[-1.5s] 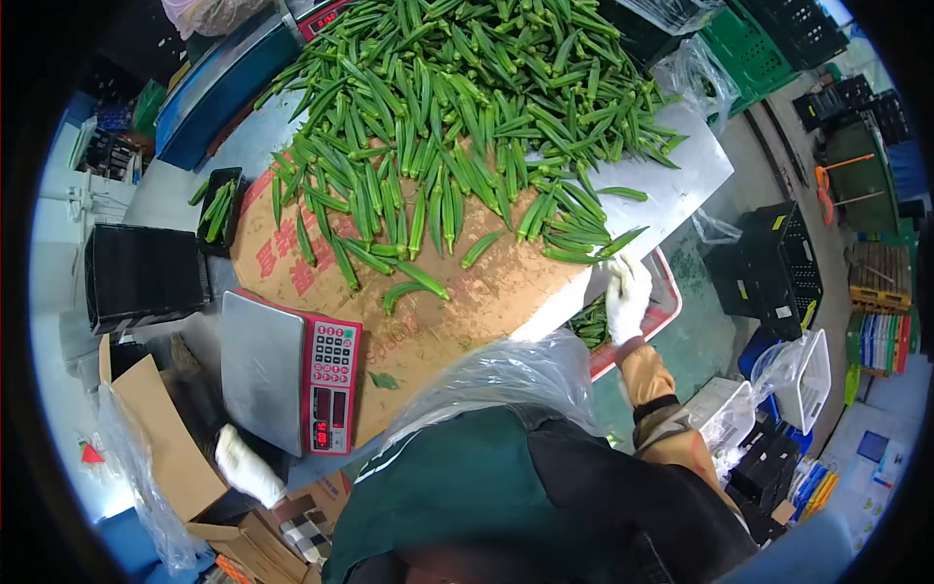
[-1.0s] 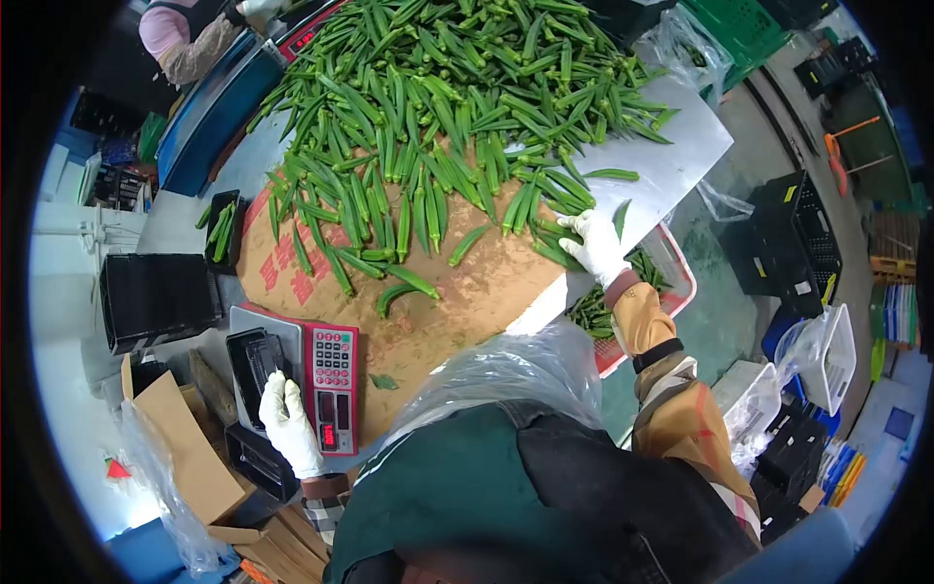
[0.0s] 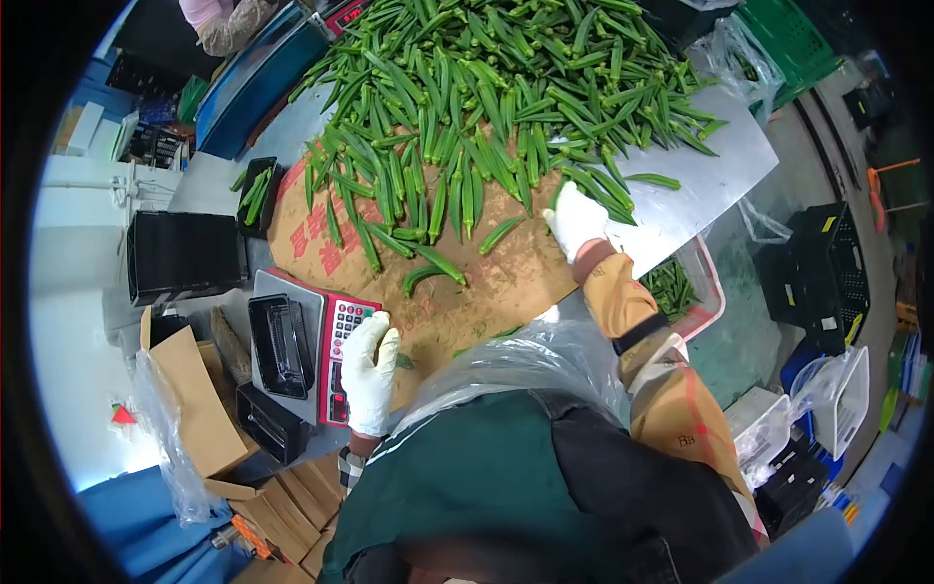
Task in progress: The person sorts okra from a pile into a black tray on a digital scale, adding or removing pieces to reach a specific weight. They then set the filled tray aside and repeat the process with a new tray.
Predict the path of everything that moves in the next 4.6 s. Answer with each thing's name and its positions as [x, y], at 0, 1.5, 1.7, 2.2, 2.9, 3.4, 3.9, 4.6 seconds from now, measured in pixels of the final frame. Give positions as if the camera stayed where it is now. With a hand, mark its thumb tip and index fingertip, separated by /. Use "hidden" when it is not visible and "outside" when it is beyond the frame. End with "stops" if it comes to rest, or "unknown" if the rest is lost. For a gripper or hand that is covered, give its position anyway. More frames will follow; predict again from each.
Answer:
bunch of green okra: hidden hidden hidden [525, 230] [485, 223] [543, 195] [501, 213] [458, 196]
left hand: [393, 339]/[383, 322] [407, 334]/[400, 320] [407, 335]/[400, 321] [407, 314]/[402, 303] [440, 213]/[426, 210] [353, 260]/[351, 257] [427, 276]/[427, 257] [350, 242]/[352, 243]
right hand: [543, 213]/[567, 197] [573, 209]/[587, 206] [570, 214]/[582, 218] [502, 227]/[500, 231] [459, 210]/[474, 200] [533, 169]/[526, 164] [489, 229]/[494, 219] [448, 224]/[445, 212]

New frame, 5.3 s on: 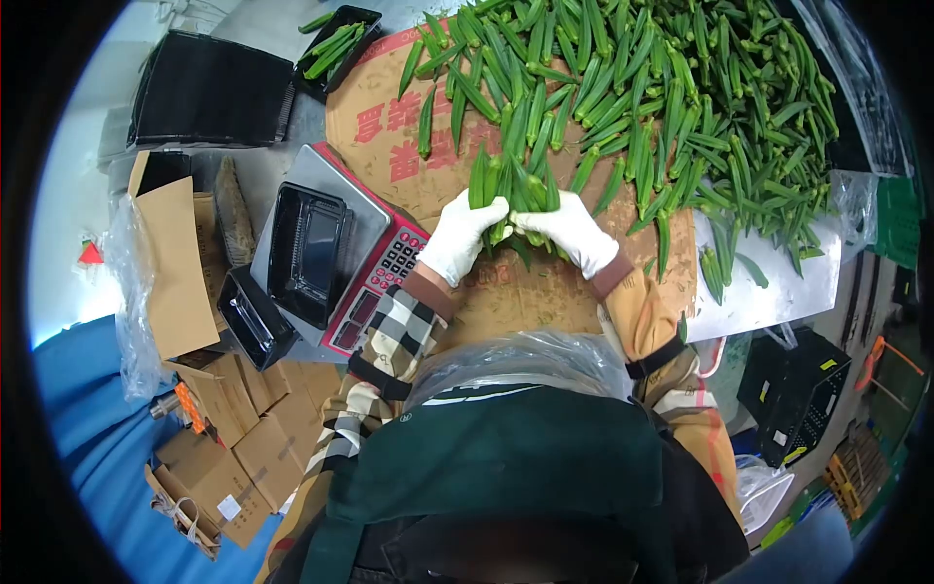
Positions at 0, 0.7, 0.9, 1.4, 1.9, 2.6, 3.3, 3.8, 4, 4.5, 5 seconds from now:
bunch of green okra: [517, 190] [517, 211] [534, 231] [498, 232] [311, 260] [305, 256] [305, 256] [305, 256] [305, 256] [305, 256] [309, 244]
single green okra pod: hidden hidden hidden hidden hidden hidden [348, 253] [305, 277] [305, 277] [305, 277] [315, 251]
left hand: [502, 199]/[502, 191] [506, 230]/[510, 211] [509, 255]/[524, 215] [498, 261]/[518, 232] [275, 275]/[313, 219] [419, 300]/[398, 273] [352, 277]/[335, 253] [243, 307]/[235, 297] [259, 314]/[254, 306] [310, 311]/[305, 311] [298, 297]/[277, 288]
right hand: [517, 218]/[516, 209] [538, 229]/[523, 212] [572, 246]/[551, 224] [506, 295]/[520, 237] [609, 274]/[589, 251] [530, 192]/[532, 164] [557, 278]/[543, 270] [544, 287]/[534, 277] [544, 288]/[533, 278] [543, 288]/[530, 280] [573, 254]/[567, 243]

